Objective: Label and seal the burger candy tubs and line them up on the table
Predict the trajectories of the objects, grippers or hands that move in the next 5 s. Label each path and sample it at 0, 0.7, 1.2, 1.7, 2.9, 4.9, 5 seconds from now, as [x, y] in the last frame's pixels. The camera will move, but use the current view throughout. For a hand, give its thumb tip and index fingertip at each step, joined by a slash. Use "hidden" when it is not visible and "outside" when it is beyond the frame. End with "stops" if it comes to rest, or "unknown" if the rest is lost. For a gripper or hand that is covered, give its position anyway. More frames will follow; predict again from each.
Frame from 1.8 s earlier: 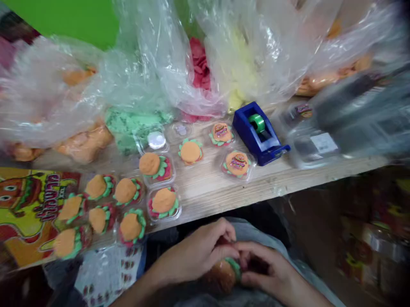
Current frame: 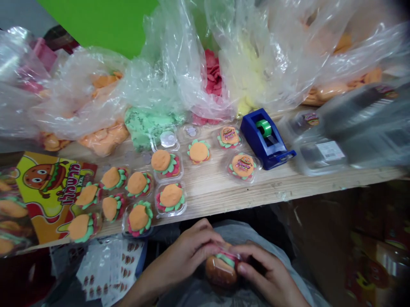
clear burger candy tub: [223, 267] [232, 250] [229, 260] [239, 275] [253, 245] [208, 181] [208, 181]
left hand: [217, 244]/[224, 249] [213, 232]/[217, 232] [217, 246]/[214, 245] [231, 252]/[230, 259] [224, 227]/[230, 230] unknown
right hand: [237, 268]/[229, 256] [251, 251]/[244, 250] [243, 245]/[240, 250] [236, 253]/[237, 266] [279, 231]/[276, 233] [265, 186]/[269, 164] [264, 188]/[264, 169]

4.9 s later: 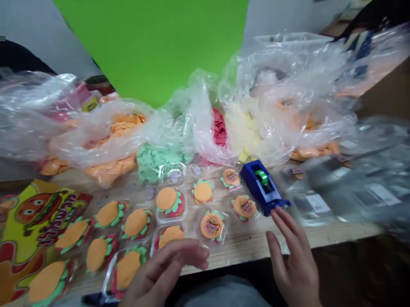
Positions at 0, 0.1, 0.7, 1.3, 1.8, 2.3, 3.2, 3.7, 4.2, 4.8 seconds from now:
clear burger candy tub: [202, 192] [202, 192] [202, 192] [202, 192] [208, 185] [216, 219] [218, 270] [227, 276] [223, 266] [224, 258]
right hand: [272, 238]/[275, 217] [271, 240]/[271, 220] [262, 247]/[258, 230] [222, 201]/[222, 187] [220, 178]/[216, 171] [236, 204]/[226, 193] [247, 237]/[229, 222] [263, 252]/[242, 225] [254, 252]/[237, 221] [246, 244]/[235, 216]

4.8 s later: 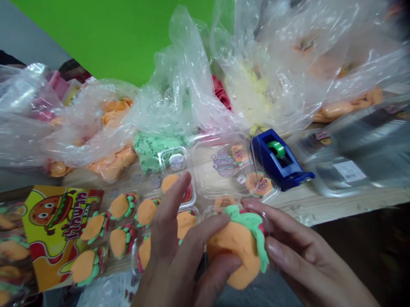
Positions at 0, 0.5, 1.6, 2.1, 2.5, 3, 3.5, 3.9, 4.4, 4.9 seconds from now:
clear burger candy tub: [237, 245] [235, 242] [239, 232] [235, 229] [240, 229] [238, 232] [241, 244] [244, 224] [235, 221] [235, 221]
left hand: [222, 253]/[225, 225] [216, 244]/[220, 253] [224, 220]/[239, 221] [223, 211]/[205, 162] [219, 239]/[232, 214] [218, 266]/[233, 246] [205, 229]/[214, 217] [187, 235]/[207, 233] [221, 219]/[228, 194] [228, 211]/[232, 197]
right hand: [264, 241]/[247, 206] [258, 238]/[244, 205] [259, 226]/[248, 196] [254, 222]/[244, 197] [258, 212]/[246, 192] [267, 222]/[252, 196] [266, 225]/[248, 209] [275, 195]/[245, 189] [258, 203]/[241, 186] [250, 220]/[242, 192]

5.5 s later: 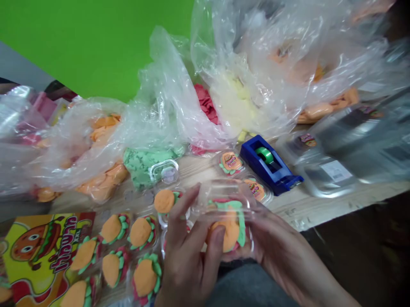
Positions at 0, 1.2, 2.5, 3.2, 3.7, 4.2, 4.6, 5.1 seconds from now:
clear burger candy tub: [228, 228] [218, 234] [251, 271] outside outside outside outside [246, 306]
left hand: [210, 226]/[221, 215] [166, 272]/[165, 243] [228, 277]/[238, 265] outside [226, 303]/outside [240, 299]/[240, 297] [242, 290]/outside [229, 279]/[235, 284]
right hand: [245, 212]/[231, 192] [244, 213]/[234, 193] [270, 247]/[256, 250] unknown

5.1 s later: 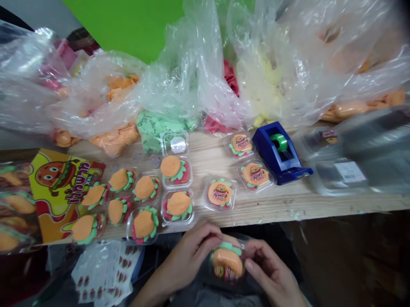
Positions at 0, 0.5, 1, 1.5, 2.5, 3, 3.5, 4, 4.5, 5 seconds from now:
clear burger candy tub: [227, 262] [230, 270] [245, 238] [235, 265] [256, 229] [226, 204] [217, 194] [223, 192] [222, 186] [226, 193]
blue tape dispenser: [280, 153] [280, 153] [280, 153] [280, 153] [277, 152] [283, 154] [292, 158] stops
left hand: [217, 238]/[222, 244] [221, 242]/[220, 255] [220, 226]/[230, 223] [226, 243]/[225, 252] [252, 266]/[244, 205] [232, 218]/[203, 176] [217, 195]/[201, 172] [223, 189]/[207, 170] [215, 182]/[209, 167] [225, 193]/[205, 167]
right hand: [246, 258]/[243, 256] [245, 261]/[241, 267] [273, 241]/[267, 238] [247, 248]/[242, 255] [296, 164]/[295, 169] [301, 184]/[296, 189] [314, 197]/[304, 198] [314, 204]/[308, 209] [300, 216]/[294, 224] [246, 219]/[256, 241]

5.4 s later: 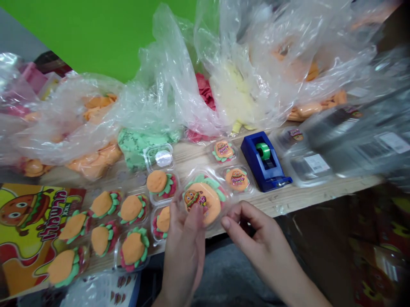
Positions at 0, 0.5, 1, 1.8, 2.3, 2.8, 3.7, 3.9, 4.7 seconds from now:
clear burger candy tub: [208, 201] [208, 201] [208, 201] [208, 201] [208, 201] [211, 201] [215, 204] [217, 207] [220, 211]
clear burger candy tub: [203, 201] [215, 208] [212, 204] [221, 207] [202, 159] stops
left hand: [196, 200]/[189, 184] [201, 200]/[216, 194] [195, 195]/[218, 196] [202, 192]/[214, 189] [200, 162]/[190, 158] [218, 206]/[207, 191] [209, 199]/[195, 185] [205, 188]/[208, 184] [218, 206]/[208, 199]
right hand: [223, 221]/[232, 233] [231, 225]/[230, 237] [241, 221]/[245, 214] [262, 207]/[262, 208] [284, 177]/[279, 175] [284, 190]/[282, 196] [239, 223]/[249, 236] [236, 232]/[236, 242] [240, 215]/[247, 229]

